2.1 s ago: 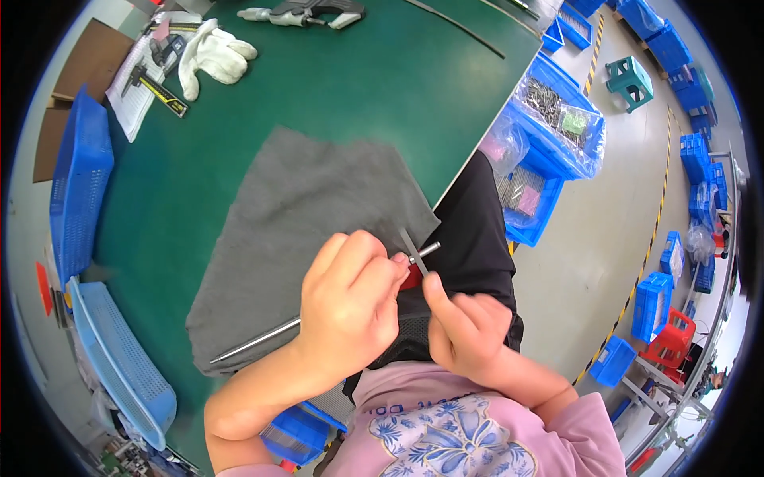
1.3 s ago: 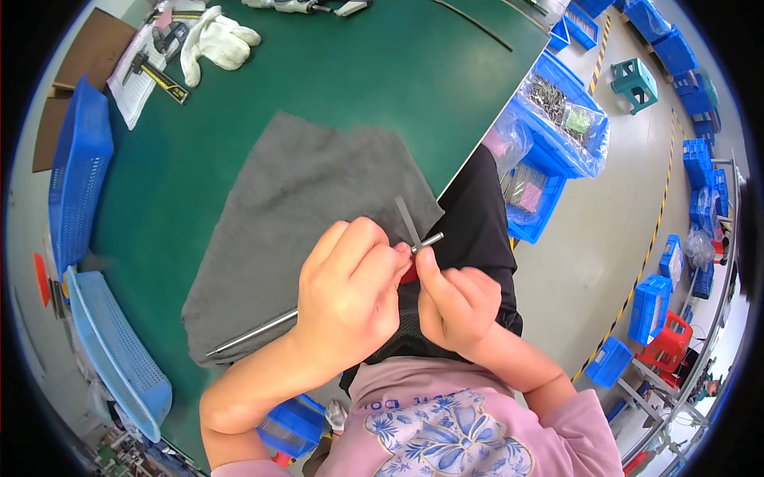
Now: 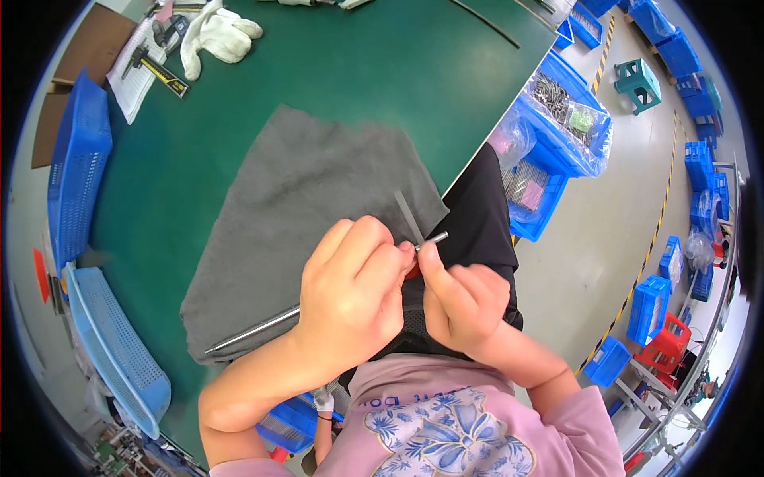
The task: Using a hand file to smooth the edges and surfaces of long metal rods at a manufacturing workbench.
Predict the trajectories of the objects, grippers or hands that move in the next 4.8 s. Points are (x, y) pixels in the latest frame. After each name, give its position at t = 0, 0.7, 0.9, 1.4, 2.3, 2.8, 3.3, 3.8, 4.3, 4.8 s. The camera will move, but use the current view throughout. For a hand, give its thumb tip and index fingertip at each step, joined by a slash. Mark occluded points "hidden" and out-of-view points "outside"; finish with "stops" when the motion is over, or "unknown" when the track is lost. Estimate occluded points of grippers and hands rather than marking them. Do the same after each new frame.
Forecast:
long shiny metal rod with collar: (292, 311) (298, 311) (298, 309) (297, 309) (272, 320) (276, 316) stops
thin flat hand file: (411, 221) (432, 248) (437, 261) (433, 260) (413, 238) (411, 226) (415, 222) stops
left hand: (401, 262)/(403, 260) (404, 260)/(406, 257) (403, 262)/(406, 261) (401, 260)/(403, 259) (391, 281)/(382, 201) (379, 273)/(379, 199) (360, 262)/(379, 199) (363, 261)/(380, 199) unknown
right hand: (437, 285)/(424, 254) (463, 304)/(442, 264) (465, 307)/(445, 270) (457, 307)/(438, 271) (444, 298)/(428, 260) (446, 292)/(430, 258) (447, 286)/(430, 252) (454, 288)/(433, 254) (447, 289)/(430, 255) (433, 273)/(426, 249)

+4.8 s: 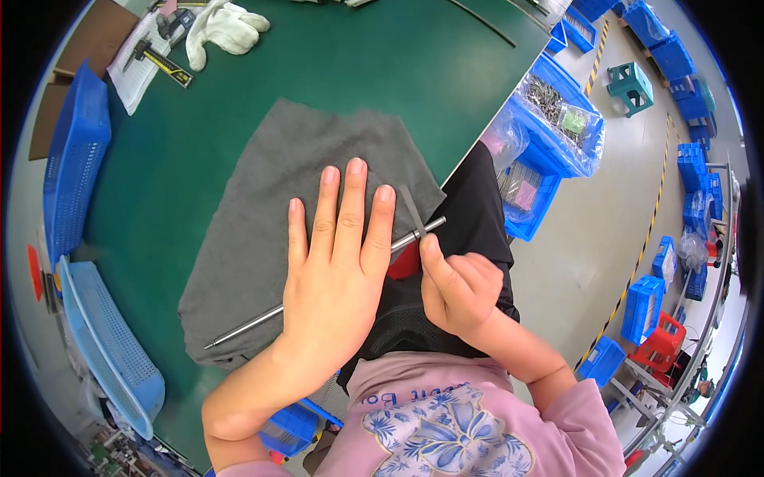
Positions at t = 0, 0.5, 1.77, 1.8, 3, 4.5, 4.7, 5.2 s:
thin flat hand file: (414, 213) (414, 212) (408, 207) (408, 210) (428, 263) (419, 265) (422, 258) (415, 257)
right hand: (432, 267)/(426, 242) (430, 263)/(427, 241) (442, 268)/(420, 232) (443, 277)/(425, 244) (453, 294)/(444, 276) (451, 311)/(439, 280) (452, 309)/(444, 275) (451, 311)/(437, 270)

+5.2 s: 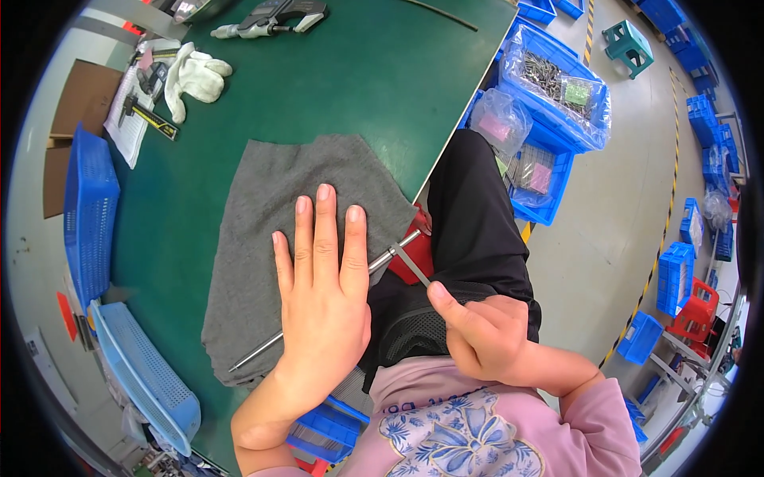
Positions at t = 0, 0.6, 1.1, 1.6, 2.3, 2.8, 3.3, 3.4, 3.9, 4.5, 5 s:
long shiny metal rod with collar: (277, 337) (281, 339) (274, 340) (254, 369) (219, 242) (289, 244) (299, 269) (297, 267) (281, 290) (290, 287) (292, 287)
thin flat hand file: (413, 267) (418, 271) (466, 258) (449, 234) (425, 207) (438, 170) (435, 169) (434, 157) (443, 175) (430, 241) (419, 243)
left hand: (342, 286)/(355, 205) (349, 280)/(359, 208) (348, 283)/(351, 203) (348, 267)/(345, 261) (112, 282)/(117, 268) (202, 273)/(208, 262) (220, 326)/(231, 299) (222, 348)/(236, 312) (388, 267)/(363, 195) (362, 262)/(366, 196) (366, 260)/(366, 198)
right hand: (459, 316)/(433, 280) (459, 314)/(429, 271) (478, 298)/(484, 257) (454, 276)/(463, 233) (403, 251)/(401, 241) (427, 210)/(425, 219) (419, 202)/(422, 211) (418, 198)/(418, 208) (426, 222)/(424, 221) (440, 286)/(424, 272) (431, 286)/(421, 257)

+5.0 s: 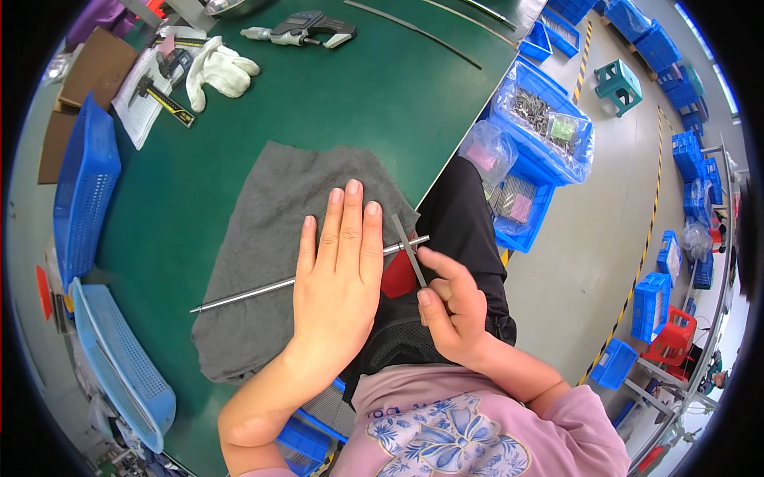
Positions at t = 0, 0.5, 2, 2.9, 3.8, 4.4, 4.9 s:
thin flat hand file: (409, 252) (409, 248) (409, 229) (417, 254) (404, 221) (417, 261) (415, 255)
right hand: (418, 292)/(411, 264) (423, 291)/(413, 264) (420, 276)/(410, 253) (421, 283)/(411, 261) (429, 285)/(412, 256) (421, 288)/(415, 266) (418, 288)/(413, 264)

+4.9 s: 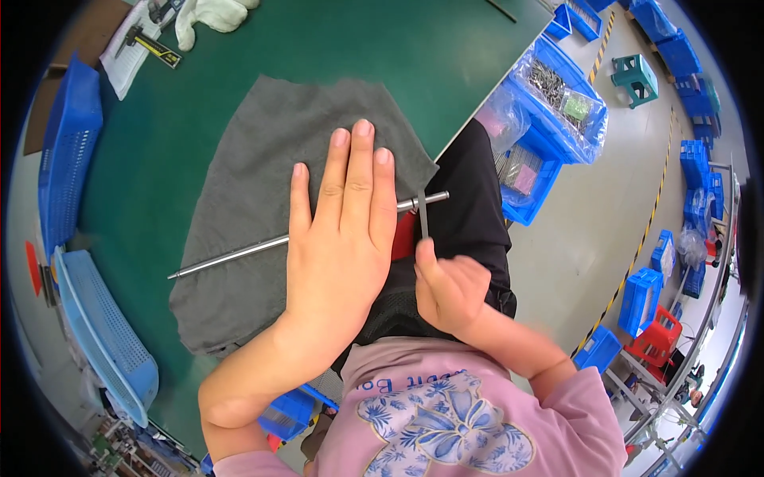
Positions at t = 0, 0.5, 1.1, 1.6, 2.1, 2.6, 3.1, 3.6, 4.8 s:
long shiny metal rod with collar: (283, 241) (282, 241) (285, 244) (284, 244) (283, 243) (283, 246) (295, 240) (300, 233) (292, 240)
thin flat hand file: (423, 216) (423, 211) (426, 213) (427, 223) (424, 225) (420, 220) (423, 201) (425, 166) (426, 218)
right hand: (423, 253)/(421, 227) (418, 249)/(418, 222) (437, 266)/(424, 233) (438, 268)/(427, 234) (422, 252)/(418, 230) (414, 248)/(415, 226) (421, 238)/(416, 218) (432, 230)/(426, 200) (421, 250)/(420, 226)

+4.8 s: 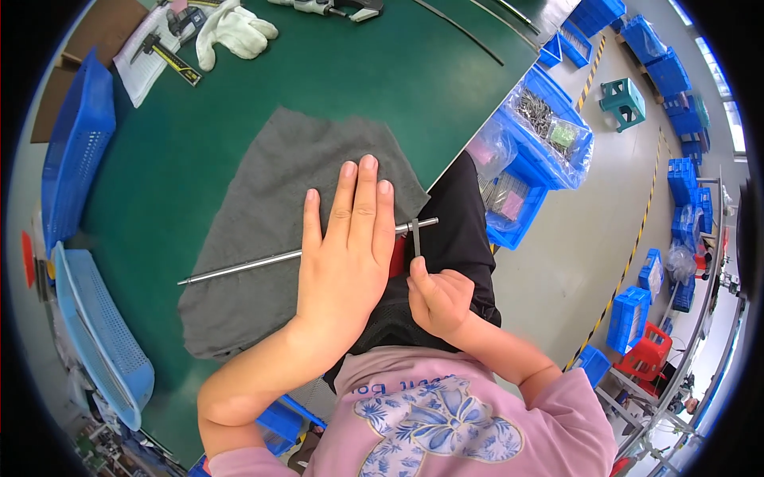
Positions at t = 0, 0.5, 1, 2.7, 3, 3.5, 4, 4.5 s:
long shiny metal rod with collar: (295, 254) (292, 252) (294, 253) (289, 250) (280, 250) stops
thin flat hand file: (417, 238) (414, 234) (417, 227) (412, 240) (471, 245) (455, 206) (431, 178) (436, 171)
left hand: (370, 235)/(376, 181) (372, 236)/(375, 179) (374, 234)/(377, 179) (354, 233)/(375, 171) (354, 234)/(373, 171) (348, 237)/(371, 174) (346, 242)/(368, 176) (354, 254)/(375, 179)
right hand: (411, 268)/(411, 245) (404, 266)/(409, 241) (425, 270)/(415, 242) (409, 273)/(409, 251) (448, 283)/(464, 247) (453, 252)/(458, 215) (423, 221)/(423, 220) (418, 215)/(414, 210)

